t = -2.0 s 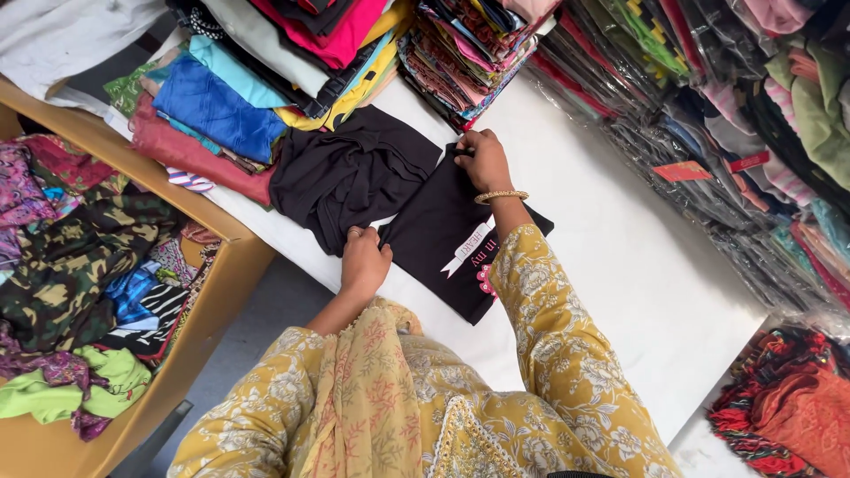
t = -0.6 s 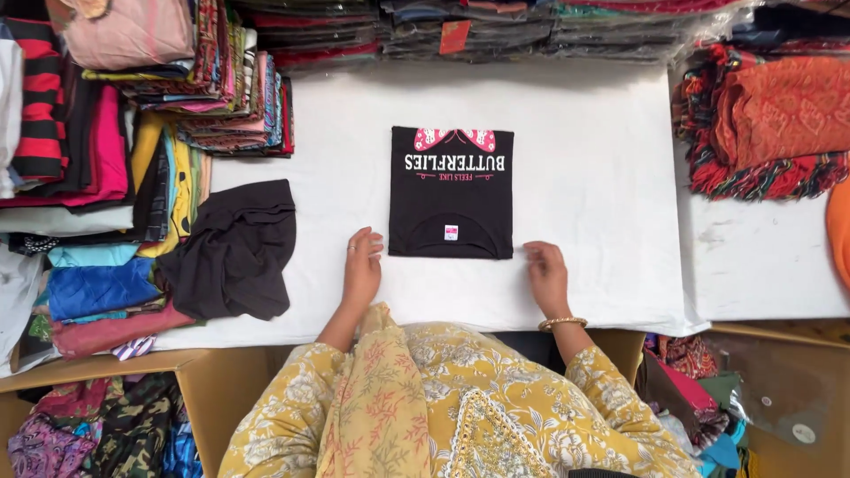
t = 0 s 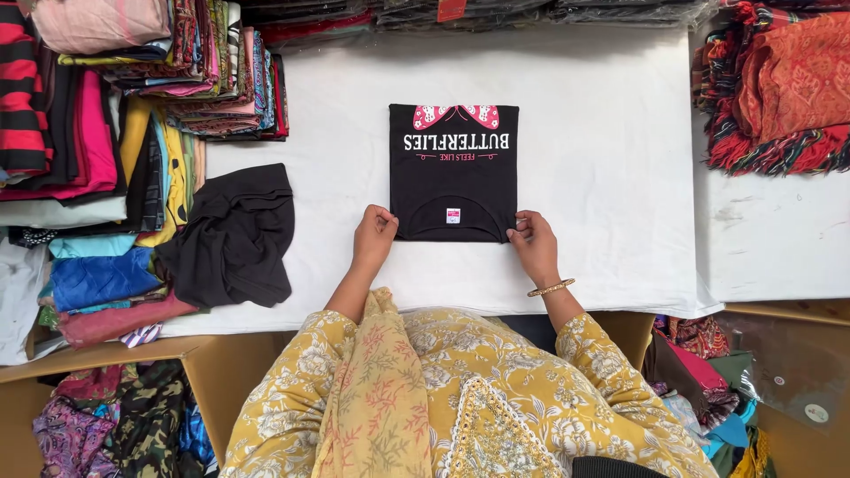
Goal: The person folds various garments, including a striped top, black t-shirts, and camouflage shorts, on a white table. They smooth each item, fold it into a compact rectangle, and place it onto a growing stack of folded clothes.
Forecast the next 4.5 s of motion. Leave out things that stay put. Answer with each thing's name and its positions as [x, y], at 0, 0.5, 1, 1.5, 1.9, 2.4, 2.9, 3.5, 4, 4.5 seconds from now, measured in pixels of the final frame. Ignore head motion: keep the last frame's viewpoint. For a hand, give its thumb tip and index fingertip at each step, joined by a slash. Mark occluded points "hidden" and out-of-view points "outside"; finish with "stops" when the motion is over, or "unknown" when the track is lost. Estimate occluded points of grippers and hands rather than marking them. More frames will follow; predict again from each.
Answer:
black t-shirt with butterflies print: [453, 173] [451, 175] [449, 160] [453, 151] [451, 151] [462, 163] [458, 176] outside outside outside
left hand: [397, 219]/[391, 220] [398, 221]/[383, 201] [442, 164]/[437, 129] [424, 113]/[409, 77] [426, 160]/[409, 122] [414, 209]/[399, 207] [374, 167]/[376, 154] unknown
right hand: [508, 233]/[516, 217] [513, 217]/[524, 205] [458, 160]/[469, 126] [473, 124]/[491, 89] [469, 172]/[483, 135] [511, 214]/[524, 212] [550, 165]/[564, 142] unknown

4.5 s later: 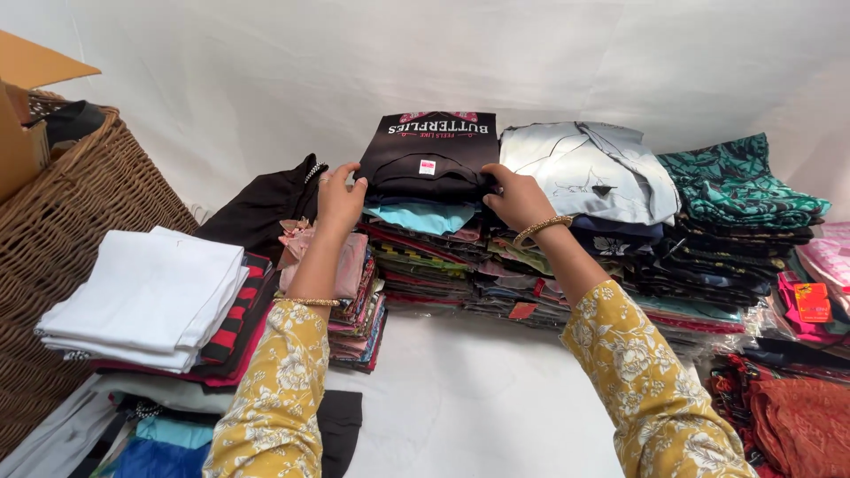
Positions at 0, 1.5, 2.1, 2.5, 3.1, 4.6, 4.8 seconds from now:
black t-shirt with red OMG print: [337, 432] [528, 466] [475, 450] [471, 464] outside [559, 382] [572, 360]
left hand: [365, 181]/[362, 167] [403, 386]/[395, 371] outside outside outside/[598, 448] [427, 309]/[427, 300] [420, 337]/[424, 330]
right hand: [487, 200]/[485, 172] [641, 465]/[651, 434] outside outside [631, 400]/[628, 369] [731, 394]/[716, 372] [774, 422]/[762, 396]

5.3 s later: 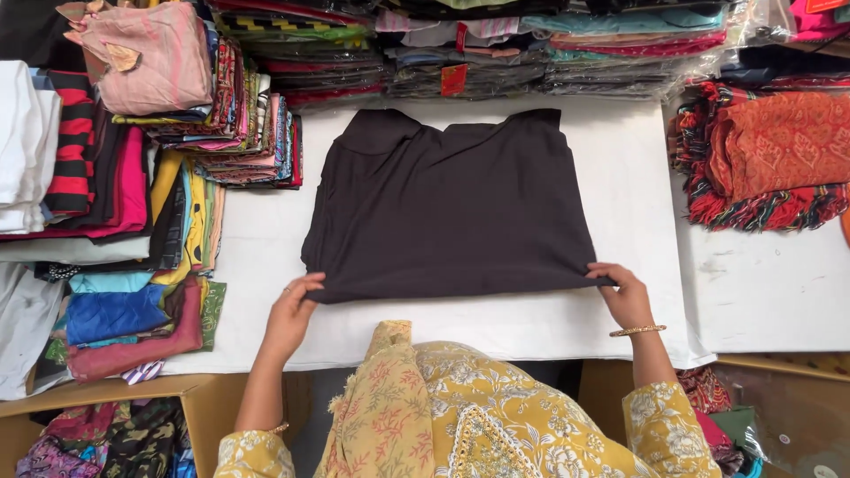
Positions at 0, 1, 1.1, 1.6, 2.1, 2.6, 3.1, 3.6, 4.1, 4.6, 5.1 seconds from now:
black t-shirt with red OMG print: [452, 208] [442, 212] [441, 217] [432, 196] [445, 220] [445, 217] [447, 222] [441, 228] [440, 227] [439, 226] [441, 235]
left hand: [311, 298]/[318, 289] [344, 128]/[336, 122] [340, 125]/[338, 123] [397, 157]/[385, 121] [394, 236]/[386, 205] [292, 312]/[272, 304] [331, 325]/[312, 315] [339, 353]/[345, 340] [338, 350]/[346, 342] [348, 361]/[354, 343] [327, 383]/[337, 378]
right hand: [601, 283]/[592, 274] [535, 114]/[549, 108] [526, 124]/[537, 117] [474, 149]/[475, 131] [517, 225]/[528, 200] [608, 304]/[626, 296] [578, 317]/[597, 307] [587, 320]/[596, 314] [598, 331]/[606, 339] [560, 311]/[592, 298] [577, 340]/[590, 334]

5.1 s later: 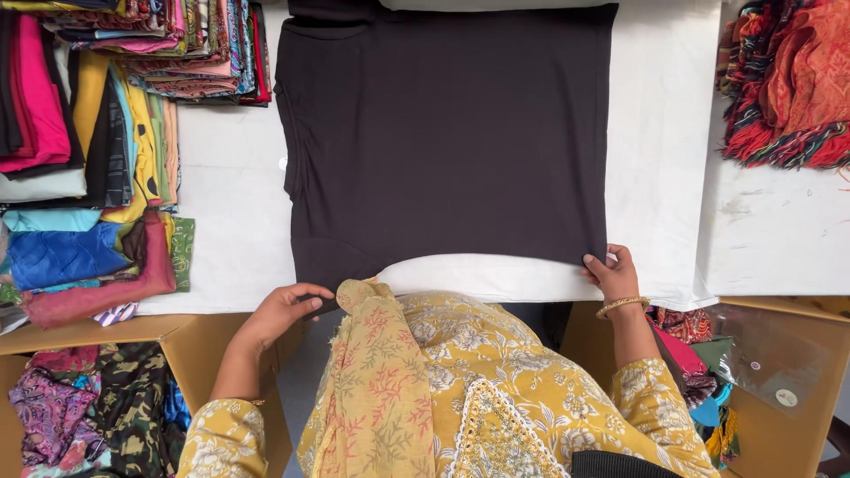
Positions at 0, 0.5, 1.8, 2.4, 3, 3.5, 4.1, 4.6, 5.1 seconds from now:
black t-shirt with red OMG print: [446, 137] [440, 101] [440, 141] [447, 134] [437, 142] stops
left hand: [323, 302]/[333, 297] [299, 127]/[293, 107] [297, 214]/[268, 191] [332, 206]/[310, 173] [294, 209]/[284, 198] [287, 208]/[282, 206] [356, 202]/[343, 171] [381, 197]/[360, 160] [341, 119]/[327, 91]
right hand: [586, 256]/[599, 250] [616, 148]/[616, 139] [585, 206]/[609, 189] [572, 188]/[588, 158] [582, 193]/[600, 169] [592, 227]/[597, 217] [490, 219]/[500, 186] [549, 207]/[565, 175] [588, 113]/[606, 80]

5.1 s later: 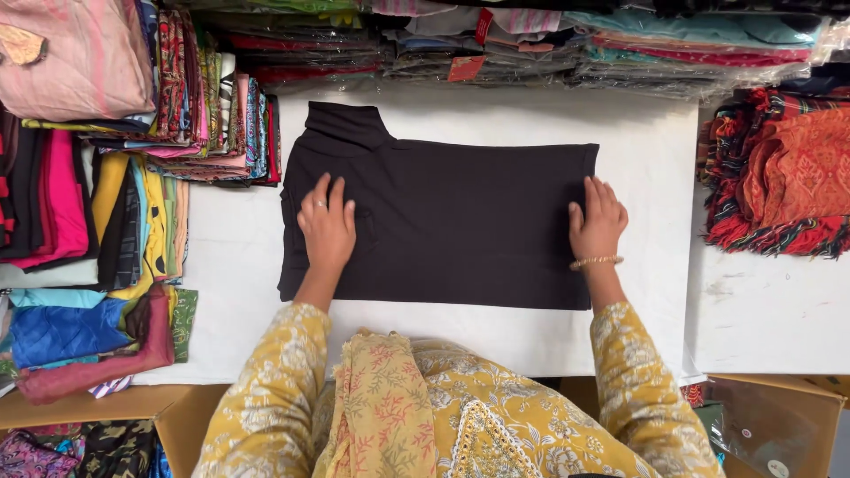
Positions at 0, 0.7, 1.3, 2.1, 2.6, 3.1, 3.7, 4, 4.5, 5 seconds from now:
black t-shirt with red OMG print: [438, 222] [442, 236] [449, 247] [447, 244] [443, 247] [447, 243] [442, 238] [436, 232] [409, 238] [408, 231]
left hand: [351, 205]/[340, 181] [314, 193]/[316, 176] [321, 250]/[323, 242] [338, 273]/[338, 258] [349, 245]/[345, 226] [367, 212]/[355, 182] [363, 218]/[350, 188] [361, 286]/[349, 258] [363, 291]/[354, 264] [444, 323]/[449, 303]
right hand: [574, 205]/[590, 179] [596, 199]/[603, 195] [587, 245]/[581, 232] [589, 241]/[584, 229] [564, 242]/[556, 216] [584, 212]/[597, 186] [622, 213]/[633, 198] [577, 229]/[595, 232] [538, 229]/[536, 233] [511, 226]/[512, 200]

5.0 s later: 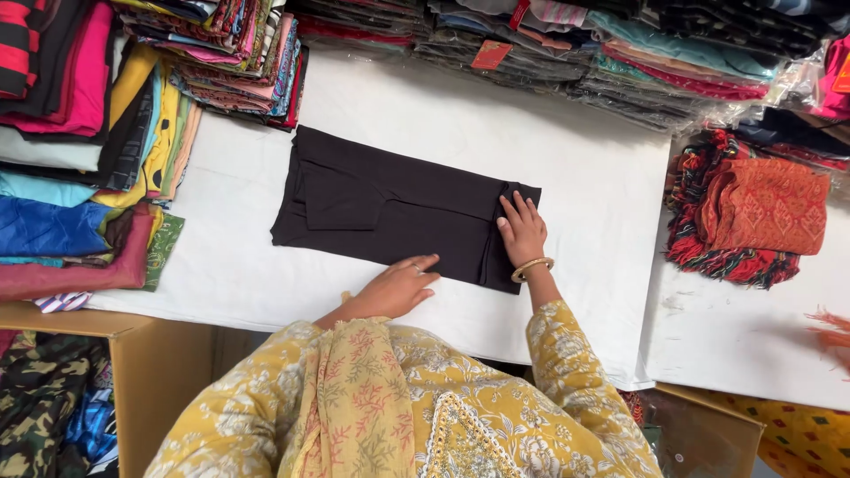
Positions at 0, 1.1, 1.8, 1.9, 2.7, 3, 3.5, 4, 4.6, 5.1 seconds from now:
black t-shirt with red OMG print: [405, 210] [367, 201] [342, 210] [341, 212] [521, 163] [479, 211] [468, 213] [465, 214] [459, 213] [455, 209]
left hand: [431, 295]/[437, 279] [413, 250]/[407, 238] [286, 240]/[271, 236] [285, 241]/[272, 241] [435, 179]/[453, 150] [415, 259]/[430, 250] [391, 253]/[401, 234] [412, 249]/[410, 211] [448, 232]/[452, 196] [447, 228]/[453, 189]
right hand: [502, 221]/[508, 198] [470, 161]/[460, 161] [312, 141]/[308, 131] [317, 140]/[315, 129] [589, 198]/[597, 182] [521, 275]/[516, 267] [532, 269]/[528, 261] [509, 241]/[505, 241] [476, 226]/[494, 200] [470, 226]/[492, 197]

